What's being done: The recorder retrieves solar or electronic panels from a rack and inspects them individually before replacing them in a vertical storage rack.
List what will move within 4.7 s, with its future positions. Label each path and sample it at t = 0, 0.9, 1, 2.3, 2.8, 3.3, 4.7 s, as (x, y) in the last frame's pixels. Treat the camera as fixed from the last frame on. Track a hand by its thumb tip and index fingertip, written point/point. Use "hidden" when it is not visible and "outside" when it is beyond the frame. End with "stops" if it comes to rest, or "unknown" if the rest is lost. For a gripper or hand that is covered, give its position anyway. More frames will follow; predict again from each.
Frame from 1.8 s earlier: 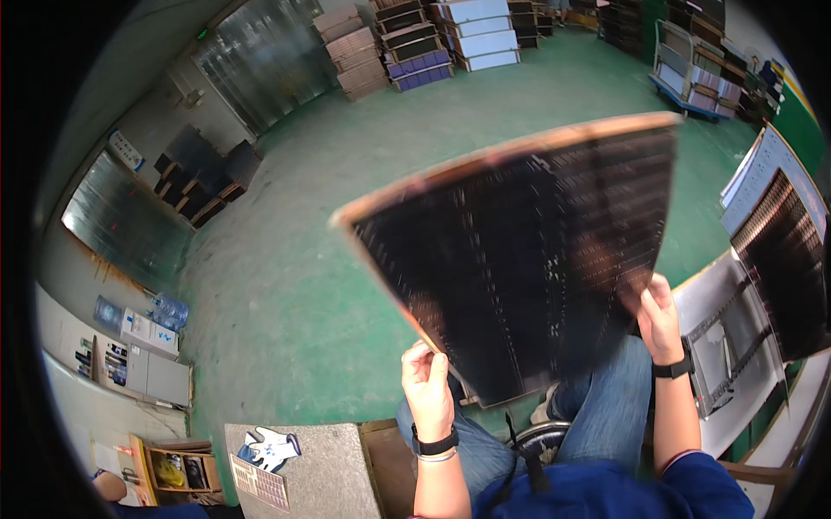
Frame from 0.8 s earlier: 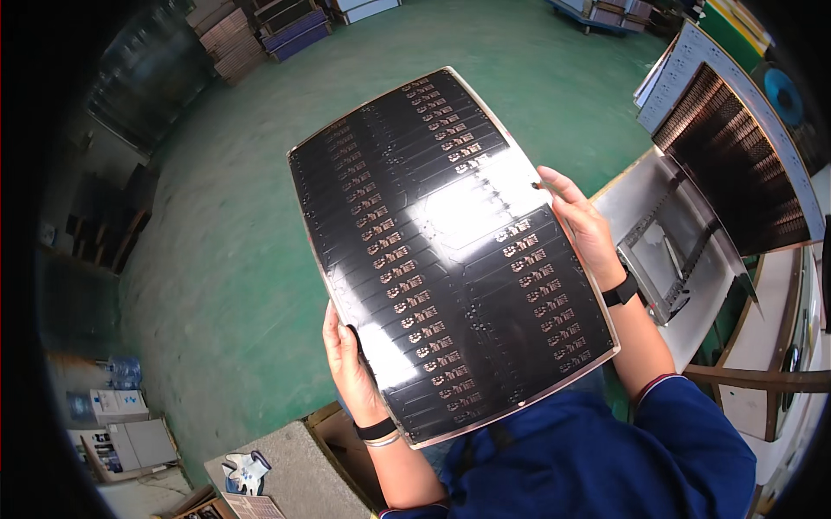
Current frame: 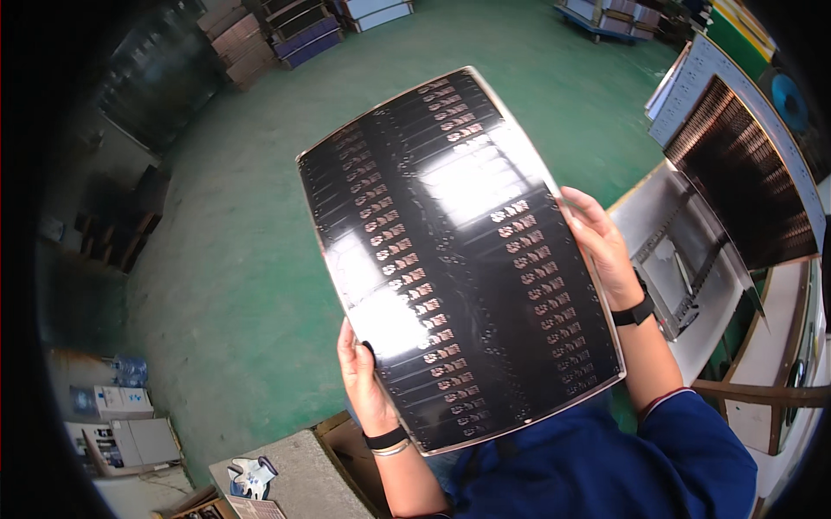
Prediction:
black circuit panel with copper edge: (457, 259) (452, 218) (453, 218) (466, 187) (448, 226) (433, 243) hidden
left hand: (360, 346)/(351, 318) (389, 362)/(367, 333) (388, 361)/(366, 333) (432, 317)/(431, 309) (453, 301)/(447, 285) (464, 305)/(449, 296) (382, 358)/(396, 340)
right hand: (574, 222)/(561, 191) (598, 237)/(595, 216) (598, 238)/(595, 216) (531, 262)/(529, 251) (505, 270)/(503, 248) (478, 287)/(468, 258) (580, 210)/(557, 189)

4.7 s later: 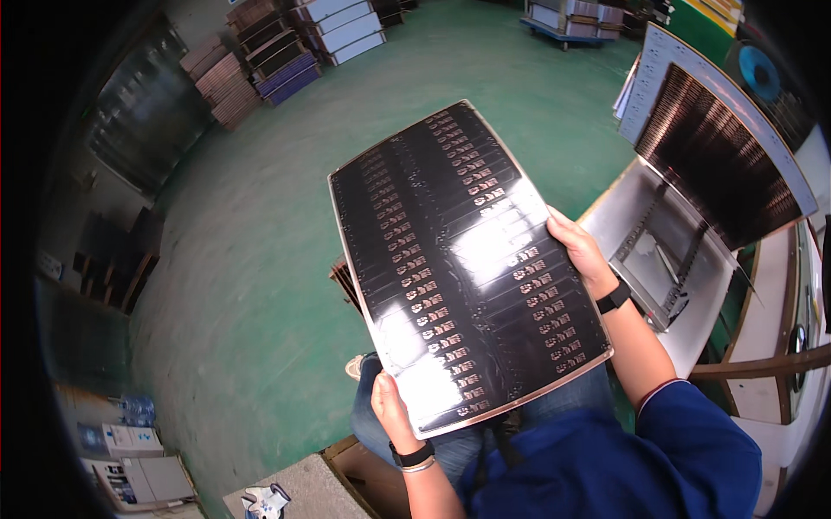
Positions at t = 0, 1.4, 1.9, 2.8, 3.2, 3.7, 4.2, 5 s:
black circuit panel with copper edge: (465, 266) (498, 342) (447, 276) (440, 250) (435, 245) (461, 235) (420, 254) (415, 264)
left hand: (379, 377)/(392, 360) (380, 364)/(365, 353) (364, 373)/(341, 343) (375, 372)/(353, 351) (377, 367)/(355, 346) (423, 337)/(415, 326) (439, 329)/(435, 317) (448, 325)/(436, 313)
right hand: (549, 218)/(527, 202) (547, 221)/(543, 213) (555, 228)/(544, 203) (566, 234)/(557, 209) (561, 235)/(552, 209) (544, 273)/(536, 258) (481, 294)/(470, 275) (457, 315)/(445, 295)

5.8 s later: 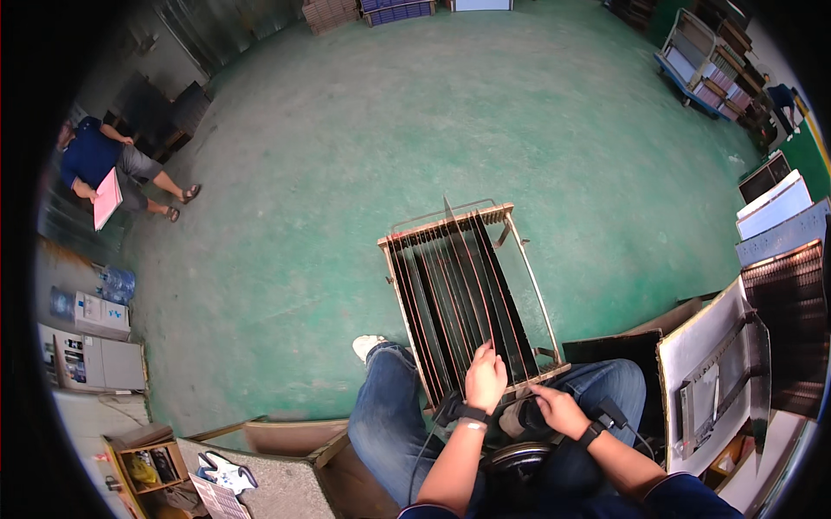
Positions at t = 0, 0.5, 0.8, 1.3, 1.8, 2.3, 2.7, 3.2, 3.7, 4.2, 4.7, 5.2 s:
black circuit panel with copper edge: (471, 283) (534, 331) (563, 357) (562, 408) (552, 413) (568, 368) (593, 365) (596, 352) (568, 331) (546, 330) (542, 331) (552, 330)
stack of pink papers in plastic sleeves: (106, 199) (106, 199) (106, 199) (106, 199) (106, 199) (106, 199) (285, 154) (333, 274) (315, 406) (305, 489) (314, 505) outside
left hand: (497, 361)/(494, 356) (449, 447)/(460, 421) (426, 442)/(456, 427) (434, 444)/(430, 407) (434, 432)/(435, 397) (312, 367)/(306, 328) (290, 288)/(279, 261) (271, 449)/(254, 423) outside/(260, 512) outside outside outside
right hand: (540, 399)/(533, 385) (632, 331)/(610, 316) (670, 361)/(653, 332) (666, 403)/(650, 372) (656, 405)/(638, 380) (663, 383)/(650, 363) (672, 390)/(661, 372) (673, 372)/(659, 363) (656, 339)/(638, 328) (634, 327)/(613, 321) stops

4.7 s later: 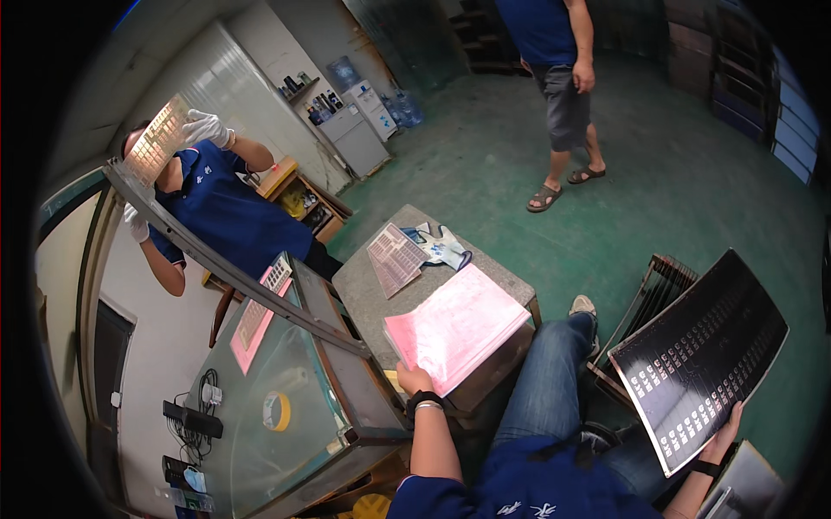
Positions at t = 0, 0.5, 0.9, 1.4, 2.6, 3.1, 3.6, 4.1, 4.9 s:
black circuit panel with copper edge: (701, 361) (703, 369) (702, 347) (695, 329) (686, 408) (691, 403) (690, 403) (705, 387) (697, 321)
left hand: (414, 367)/(404, 359) (401, 359)/(384, 347) (550, 352)/(550, 331) (597, 332)/(602, 321) (598, 312)/(603, 297) (605, 319)/(603, 303) (594, 325)/(601, 303) (613, 340)/(617, 340) (579, 336)/(587, 334)
right hand: (737, 399)/(732, 391) (736, 406)/(731, 398) (729, 401)/(727, 391) (751, 425)/(751, 407) (748, 480)/(758, 457) (753, 456)/(762, 440) (754, 466)/(765, 447) (714, 465)/(714, 434) (691, 374)/(705, 360)

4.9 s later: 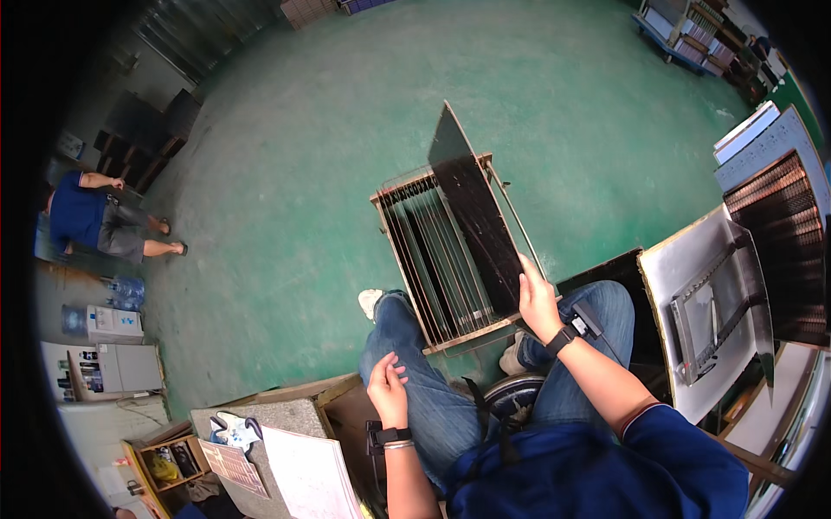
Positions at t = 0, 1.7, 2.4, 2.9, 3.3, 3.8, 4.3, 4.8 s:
black circuit panel with copper edge: (475, 218) (474, 237) hidden hidden hidden hidden hidden hidden
black circuit panel with copper edge: hidden hidden (495, 277) (500, 310) (500, 309) (514, 269) (491, 273) (518, 325)
left hand: (390, 366)/(394, 354) (388, 373)/(392, 363) (410, 350)/(419, 327) (397, 371)/(401, 342) (390, 371)/(393, 346) (343, 403)/(362, 357) (352, 391)/(359, 364) (339, 412)/(340, 387)
right hand: (525, 275)/(524, 249) (484, 293)/(483, 283) (633, 280)/(612, 272) (644, 292)/(611, 274) (639, 298)/(608, 282) (627, 269)/(605, 244) (690, 256)/(669, 230) (695, 299)/(676, 269)

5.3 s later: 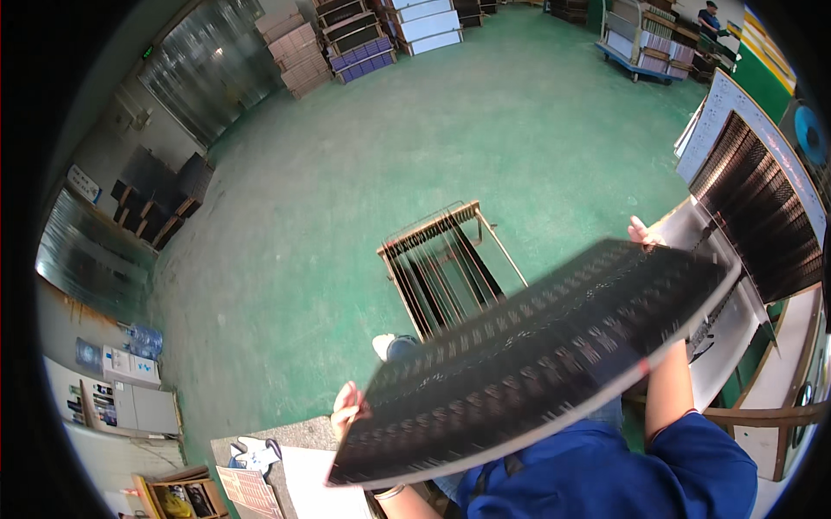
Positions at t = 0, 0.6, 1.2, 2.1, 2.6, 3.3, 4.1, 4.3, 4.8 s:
black circuit panel with copper edge: (532, 357) (516, 323) (514, 318) (502, 312) (513, 294) (470, 245) (461, 273) (461, 278) hidden
black circuit panel with copper edge: hidden hidden hidden hidden hidden hidden hidden (451, 287) (452, 265)
left hand: (358, 409)/(351, 406) (370, 405)/(370, 393) (373, 403)/(371, 390) (373, 402)/(369, 397) (407, 381)/(409, 366) (414, 393)/(416, 382) (404, 397)/(409, 389) unknown
right hand: (649, 244)/(641, 233) (654, 233)/(621, 231) (665, 229)/(630, 215) (649, 245)/(630, 226) (596, 298)/(557, 294) (511, 293)/(513, 268) (479, 299)/(473, 279) (477, 322)/(474, 305) (498, 289)/(500, 285)

